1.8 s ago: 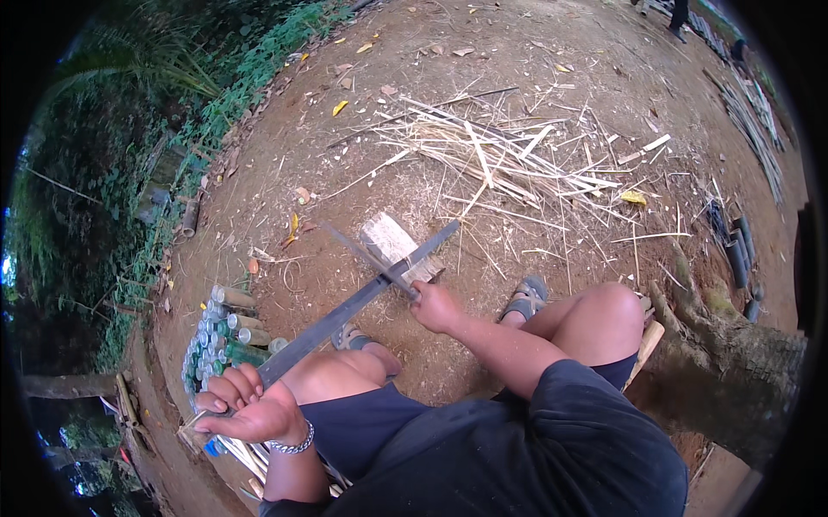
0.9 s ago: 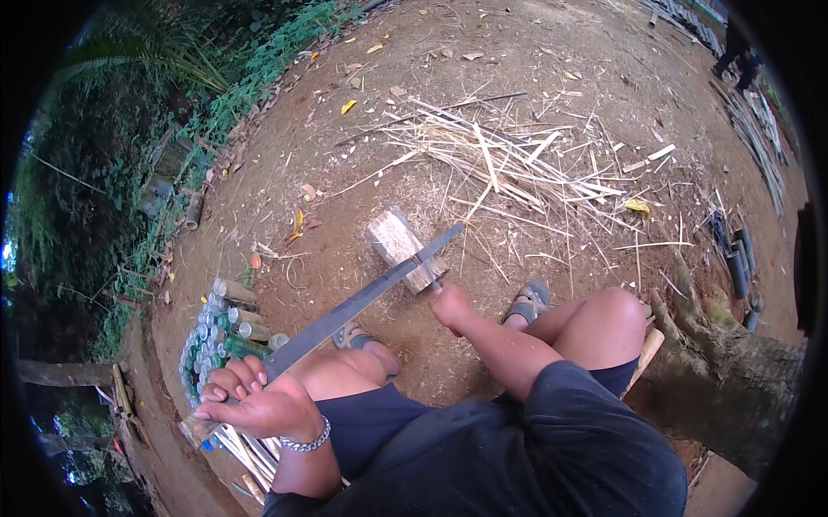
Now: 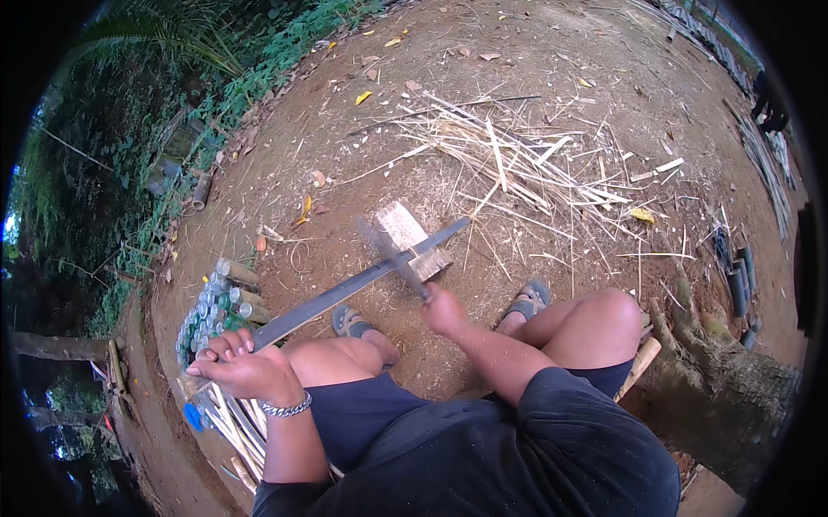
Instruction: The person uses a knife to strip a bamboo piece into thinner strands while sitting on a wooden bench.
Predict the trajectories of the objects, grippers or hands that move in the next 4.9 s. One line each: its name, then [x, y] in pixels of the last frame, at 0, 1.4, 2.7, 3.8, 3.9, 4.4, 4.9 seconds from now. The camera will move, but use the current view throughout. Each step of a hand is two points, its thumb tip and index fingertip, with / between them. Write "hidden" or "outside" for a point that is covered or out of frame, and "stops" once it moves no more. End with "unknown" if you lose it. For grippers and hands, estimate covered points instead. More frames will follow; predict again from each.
long bamboo strip with dark skin: [330, 300] [264, 315] [366, 299] [507, 190] [476, 215] [358, 258] [222, 302]
large knife with red handle: [408, 271] [469, 235] [423, 233] [502, 225] [513, 216] [424, 243] [477, 310]
left hand: [186, 369]/[221, 363] [206, 339]/[228, 296] [80, 156]/[240, 15] [375, 314]/[395, 304] [331, 313]/[361, 301] [172, 359]/[182, 316] [129, 366]/[149, 329]
right hand: [429, 304]/[430, 294] [461, 279]/[471, 274] [412, 318]/[437, 281] [469, 201]/[475, 217] [476, 199]/[474, 214] [393, 228]/[387, 243] [454, 321]/[457, 330]

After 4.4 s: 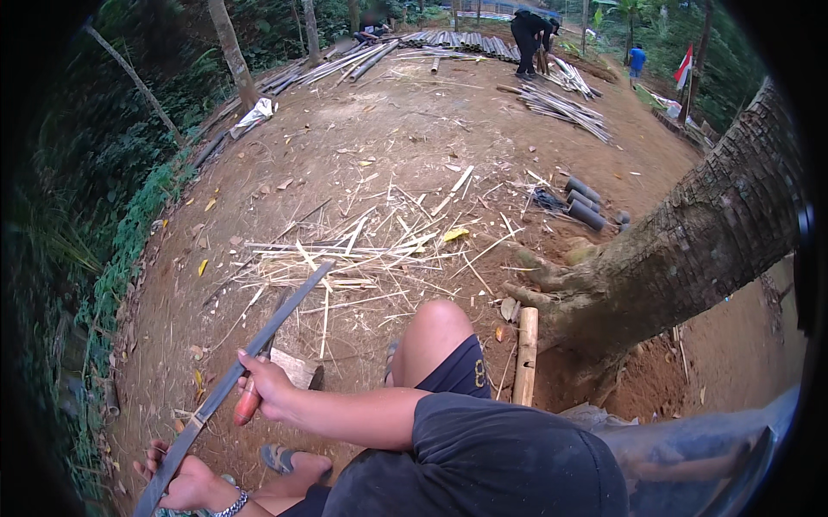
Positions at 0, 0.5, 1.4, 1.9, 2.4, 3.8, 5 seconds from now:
long bamboo strip with dark skin: [229, 379] [163, 449] [187, 454] [177, 439] [173, 435] stops
large knife with red handle: [265, 352] [355, 386] [301, 374] [297, 369] [287, 359] [293, 361] [301, 369]
left hand: [147, 499]/[139, 458] [119, 514]/[122, 479] [120, 490]/[136, 489] [108, 470]/[127, 472] [109, 469]/[126, 471] [112, 467]/[129, 470] [112, 457]/[117, 454]
right hand: [240, 350]/[244, 363] [345, 405]/[352, 410] [314, 384]/[318, 380] [314, 381]/[316, 376] [308, 378]/[310, 373] [313, 382]/[315, 375] [318, 388]/[320, 383]

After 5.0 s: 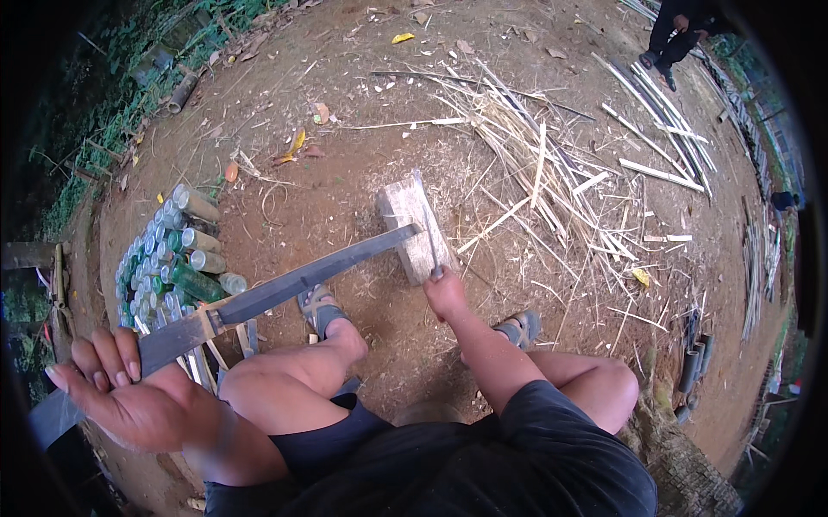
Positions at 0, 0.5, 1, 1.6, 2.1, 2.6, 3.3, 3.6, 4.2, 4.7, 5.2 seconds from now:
long bamboo strip with dark skin: [220, 317] [221, 311] [217, 319] [218, 314] [221, 333] [192, 371] [244, 389] [259, 390] [338, 264] [403, 219] [281, 192]
large knife with red handle: [432, 246] [437, 257] [432, 243] [440, 250] [473, 280] [412, 255] [541, 250] [600, 278] [577, 210] [576, 225] [581, 216]
left hand: [62, 372]/[73, 358] [63, 353]/[75, 341] [57, 367]/[96, 390] [59, 356]/[94, 380] [71, 384]/[109, 399] unknown
right hand: [431, 283]/[436, 276] [439, 286]/[445, 279] [434, 284]/[440, 273] [442, 287]/[447, 281] [455, 308]/[456, 308] [413, 291]/[423, 289] [514, 281]/[516, 287] [565, 312]/[574, 318] [546, 264]/[553, 254] [552, 277]/[556, 261] [553, 261]/[559, 250]

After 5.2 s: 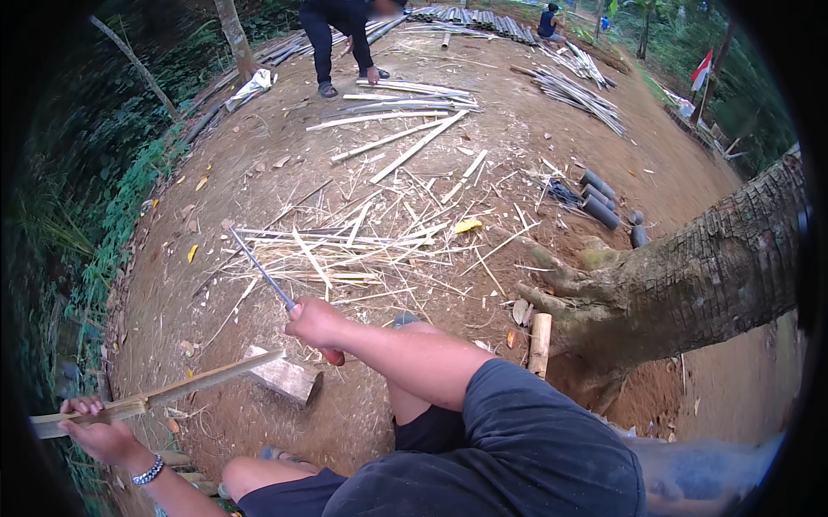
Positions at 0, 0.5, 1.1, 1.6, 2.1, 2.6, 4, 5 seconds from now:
long bamboo strip with dark skin: [145, 402] [123, 392] [93, 408] [89, 422] [107, 430] [113, 432] [137, 455] [190, 509]
large knife with red handle: [279, 292] [283, 291] [275, 295] [278, 295] [276, 304] [277, 307] [269, 327] [223, 445]
left hand: [62, 423]/[69, 401] [66, 398]/[80, 381] [72, 412]/[86, 392] [86, 439]/[98, 391] [89, 454]/[100, 393] [89, 462]/[95, 398] unknown
right hand: [285, 332]/[297, 318] [290, 326]/[302, 320] [294, 332]/[303, 325] [298, 332]/[305, 324] [294, 337]/[301, 330] [294, 341]/[301, 329] [294, 356]/[298, 341] [267, 455]/[263, 443]

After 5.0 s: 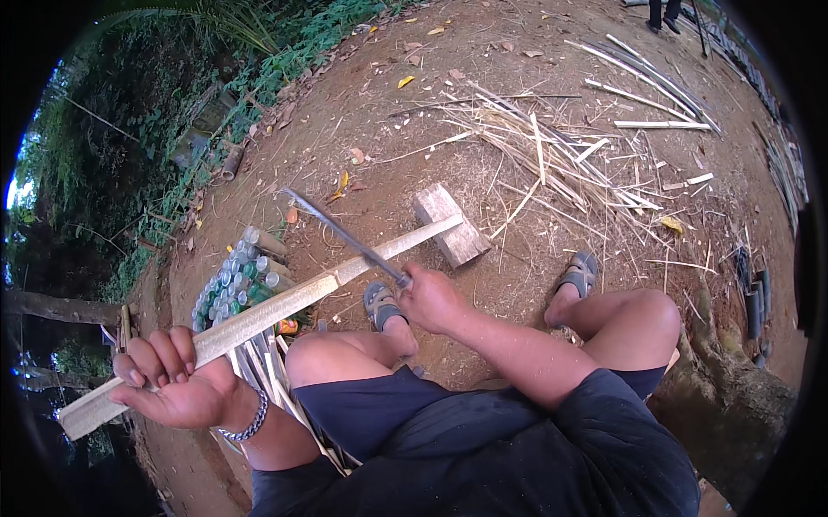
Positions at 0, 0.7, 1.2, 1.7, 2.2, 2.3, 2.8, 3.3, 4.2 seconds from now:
long bamboo strip with dark skin: [298, 299] [314, 308] [321, 310] [324, 300] [322, 289] [319, 286] [306, 271] [315, 251] [320, 234]
large knife with red handle: [366, 252] [360, 272] [382, 265] [379, 267] [438, 253] [433, 251] [374, 248] [442, 244] [478, 234]
left hand: [111, 396]/[140, 378] [123, 429]/[150, 403] [129, 449]/[157, 416] [116, 434]/[149, 407] [117, 416]/[143, 388] [114, 401]/[144, 379] [88, 369]/[115, 356] [92, 295]/[99, 303] [90, 259]/[105, 282]
right hand: [409, 288]/[411, 275] [409, 310]/[408, 297] [425, 306]/[425, 292] [429, 307]/[430, 294] [461, 284]/[460, 275] [459, 289]/[460, 278] [424, 281]/[424, 272] [470, 274]/[469, 267] [492, 271]/[494, 270]

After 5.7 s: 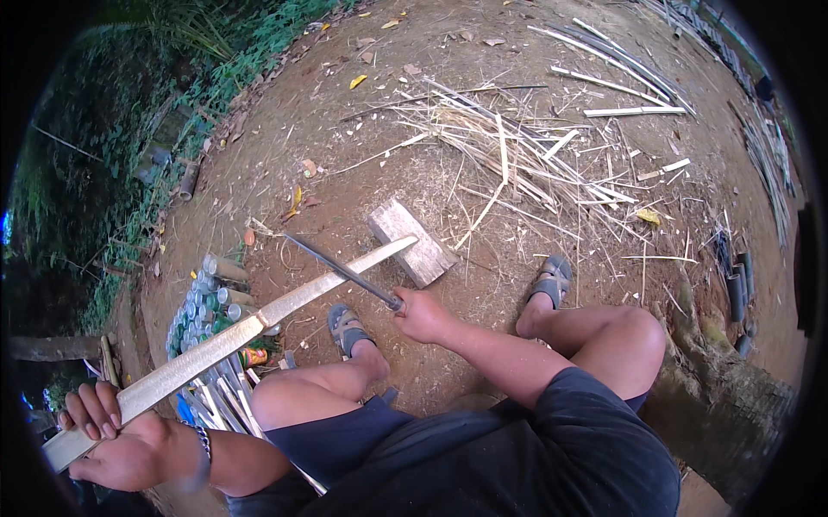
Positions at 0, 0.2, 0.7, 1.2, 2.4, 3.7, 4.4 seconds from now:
long bamboo strip with dark skin: [242, 332] [238, 340] [250, 371] [252, 381] [255, 336] [246, 337] [243, 323]
large knife with red handle: [360, 280] [401, 275] [311, 314] [308, 327] [321, 317] [385, 270] [306, 297]
right hand: [401, 314]/[400, 300] [420, 313]/[423, 305] [364, 355]/[362, 341] [375, 357]/[378, 344] [382, 324]/[383, 312] [432, 292]/[429, 287] [360, 332]/[360, 322]

